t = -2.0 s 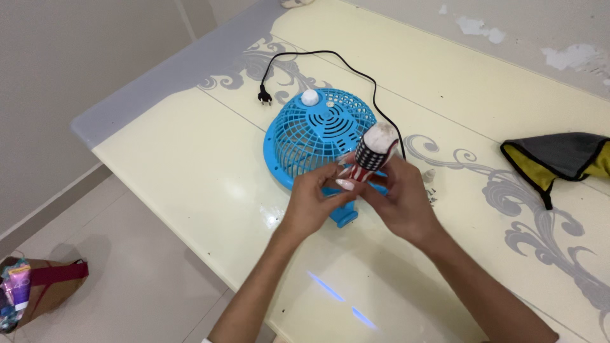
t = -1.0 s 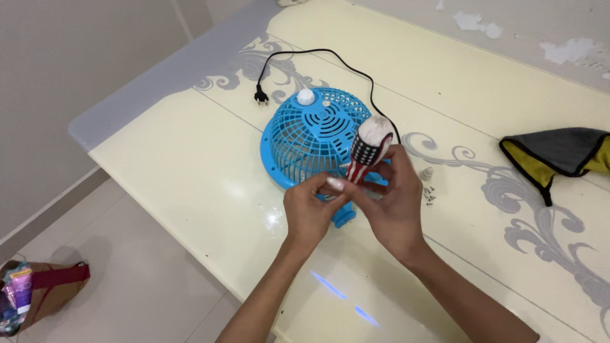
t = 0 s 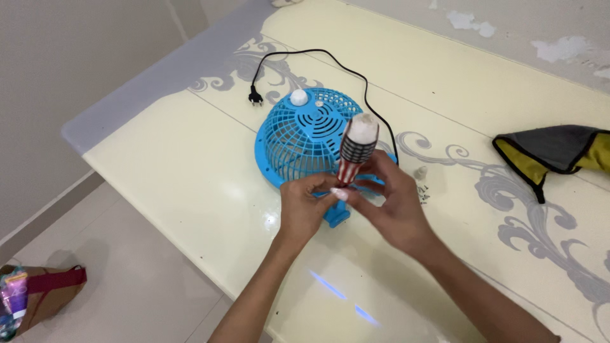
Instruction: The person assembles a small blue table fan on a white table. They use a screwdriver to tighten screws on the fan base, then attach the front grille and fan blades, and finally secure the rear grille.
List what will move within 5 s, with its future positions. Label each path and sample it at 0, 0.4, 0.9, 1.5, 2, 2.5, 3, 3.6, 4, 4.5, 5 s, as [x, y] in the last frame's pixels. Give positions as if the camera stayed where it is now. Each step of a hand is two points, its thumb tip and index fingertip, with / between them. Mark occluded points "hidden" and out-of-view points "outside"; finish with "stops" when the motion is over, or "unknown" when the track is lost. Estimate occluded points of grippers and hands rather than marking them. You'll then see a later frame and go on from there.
screwdriver with American flag handle: [354, 159] [353, 157] [348, 158] [359, 162] [350, 153] [352, 161] [361, 160] [353, 157] [363, 153] [391, 137] [371, 151]
left hand: [343, 191]/[340, 180] [347, 189]/[341, 181] [336, 192]/[343, 184] [347, 192]/[337, 186] [338, 190]/[344, 182] [341, 190]/[335, 182] [342, 197]/[349, 178] [336, 193]/[336, 182] [331, 198]/[324, 175] [317, 183]/[319, 176] [316, 184]/[321, 179]
right hand: [341, 196]/[348, 162] [339, 181]/[354, 163] [353, 180]/[342, 151] [344, 183]/[356, 157] [352, 181]/[343, 151] [337, 188]/[347, 161] [351, 185]/[340, 155] [337, 191]/[345, 168] [345, 179]/[347, 149] [360, 164]/[368, 141] [350, 178]/[356, 159]

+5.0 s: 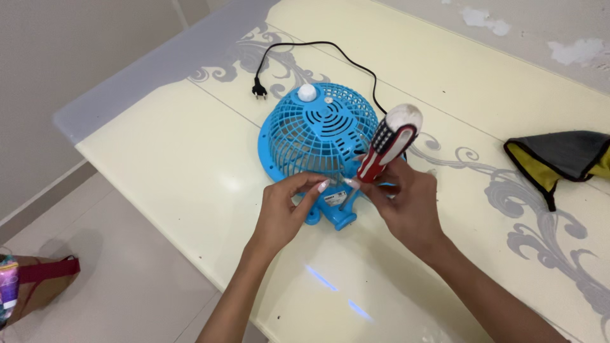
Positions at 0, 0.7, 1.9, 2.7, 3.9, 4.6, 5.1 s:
screwdriver with American flag handle: [380, 155] [362, 156] [356, 165] [364, 163] [429, 127] [437, 149] [440, 148]
left hand: [321, 187]/[325, 182] [341, 199]/[344, 189] [343, 201]/[339, 193] [342, 201]/[347, 193] [328, 198]/[338, 181] [366, 188]/[368, 156] [281, 163]/[253, 144]
right hand: [357, 183]/[364, 163] [356, 189]/[356, 168] [345, 194]/[356, 166] [360, 191]/[353, 162] [384, 160]/[397, 139] [432, 167]/[438, 158] [390, 128]/[396, 119]

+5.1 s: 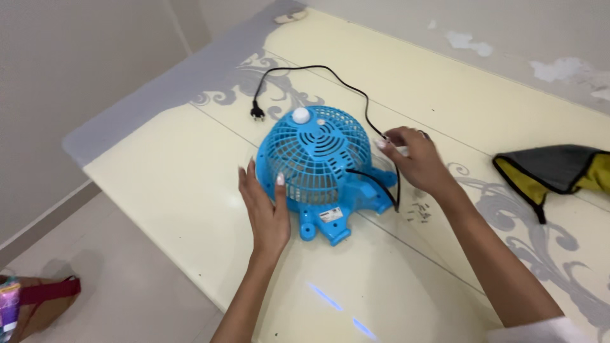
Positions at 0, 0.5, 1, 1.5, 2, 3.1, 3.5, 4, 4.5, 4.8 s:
blue fan rear housing with blades and cord: [317, 160] [317, 160] [319, 136] [325, 139] [344, 137] [418, 78] [409, 79] [379, 85] [366, 99] [361, 104]
blue spoked front grille: hidden hidden [304, 157] [305, 178] stops
left hand: [278, 179]/[251, 162] [285, 168]/[263, 160] [276, 148]/[259, 124] [258, 139]/[253, 129] [288, 129]/[273, 120] [436, 119]/[424, 74] [451, 132]/[455, 102] [426, 145]/[447, 112] [383, 162]/[388, 117] [291, 119]/[260, 100]
right hand: [382, 145]/[388, 136] [351, 141]/[357, 144] [362, 130]/[376, 112] [374, 115]/[380, 117] [393, 108]/[377, 117] [440, 111]/[467, 66] [449, 95]/[464, 69] [458, 81]/[440, 69] [445, 77]/[431, 67] [443, 76]/[427, 66]

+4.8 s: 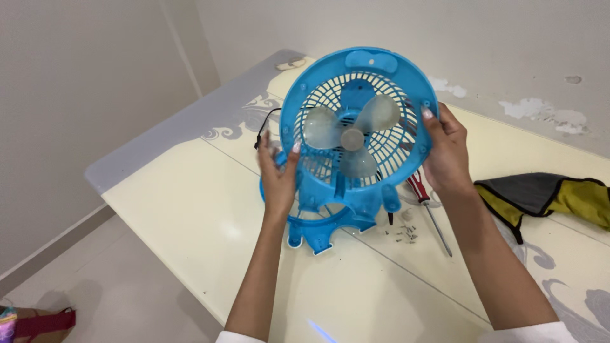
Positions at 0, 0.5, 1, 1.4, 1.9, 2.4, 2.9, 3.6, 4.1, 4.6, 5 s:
blue fan rear housing with blades and cord: [356, 132] [343, 136] [305, 122] [305, 123] [290, 121] [290, 121] [293, 121] [289, 123] [295, 124] [290, 126] [290, 127]
left hand: [295, 145]/[268, 128] [283, 151]/[290, 149] [255, 154]/[258, 142] [253, 156]/[256, 144] [247, 160]/[250, 147] [245, 159]/[245, 147] [246, 160]/[246, 146] [244, 161]/[244, 146] [245, 160]/[242, 145] [245, 163]/[245, 149] [243, 163]/[244, 150]
right hand: [425, 110]/[412, 102] [417, 120]/[411, 109] [365, 204]/[370, 183] [364, 195]/[366, 187] [370, 185]/[369, 180] [364, 176]/[361, 182] [365, 187]/[359, 178] [363, 184]/[359, 174] [361, 190]/[357, 179] [361, 192]/[357, 176] [364, 186]/[361, 174]

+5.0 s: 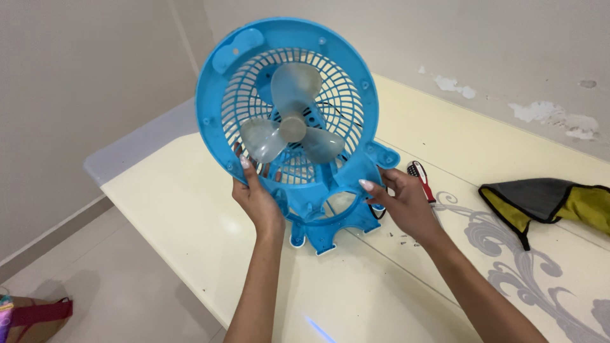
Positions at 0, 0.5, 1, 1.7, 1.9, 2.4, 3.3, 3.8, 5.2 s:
blue fan rear housing with blades and cord: [291, 123] [290, 125] [279, 128] [311, 131] [312, 133] [338, 138] [352, 137] [355, 130] [362, 160]
left hand: [243, 159]/[244, 146] [243, 161]/[247, 148] [243, 164]/[245, 153] [256, 164]/[263, 152] [258, 165]/[265, 154] [281, 160]/[286, 162] [281, 167]/[282, 152] [282, 161]/[280, 152] [296, 144]/[293, 162]
right hand: [366, 184]/[362, 172] [359, 197]/[363, 182] [360, 193]/[359, 175] [370, 194]/[365, 189] [373, 190]/[369, 185] [386, 155]/[377, 148] [404, 151]/[397, 149] [414, 151]/[410, 142] [426, 154]/[421, 171]

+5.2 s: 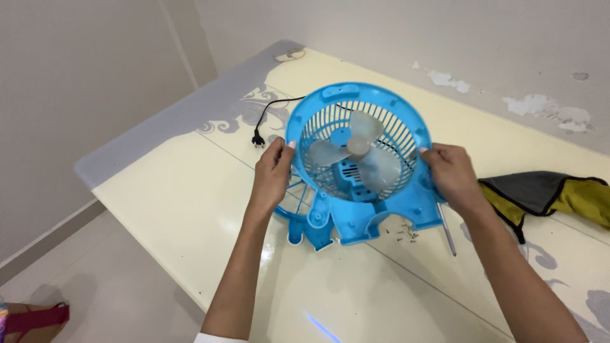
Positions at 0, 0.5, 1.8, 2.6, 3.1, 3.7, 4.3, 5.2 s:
blue fan rear housing with blades and cord: [358, 157] [380, 159] [382, 130] [374, 135] [374, 134] [400, 133] [381, 129] [315, 142]
blue spoked front grille: [301, 192] [301, 192] [308, 176] stops
small metal screw: hidden hidden hidden [281, 195] [302, 188] [406, 226] hidden hidden
left hand: [292, 141]/[290, 160] [272, 134]/[295, 123] [276, 197]/[276, 183] [281, 201]/[278, 191] [301, 193]/[301, 185] [401, 228]/[398, 224] [312, 177]/[320, 178] [266, 162]/[275, 168]
right hand: [422, 150]/[418, 167] [445, 156]/[433, 163] [442, 134]/[434, 139] [436, 136]/[427, 142] [435, 139]/[426, 142] [455, 150]/[451, 159] [438, 145]/[429, 154] [389, 163]/[371, 170]

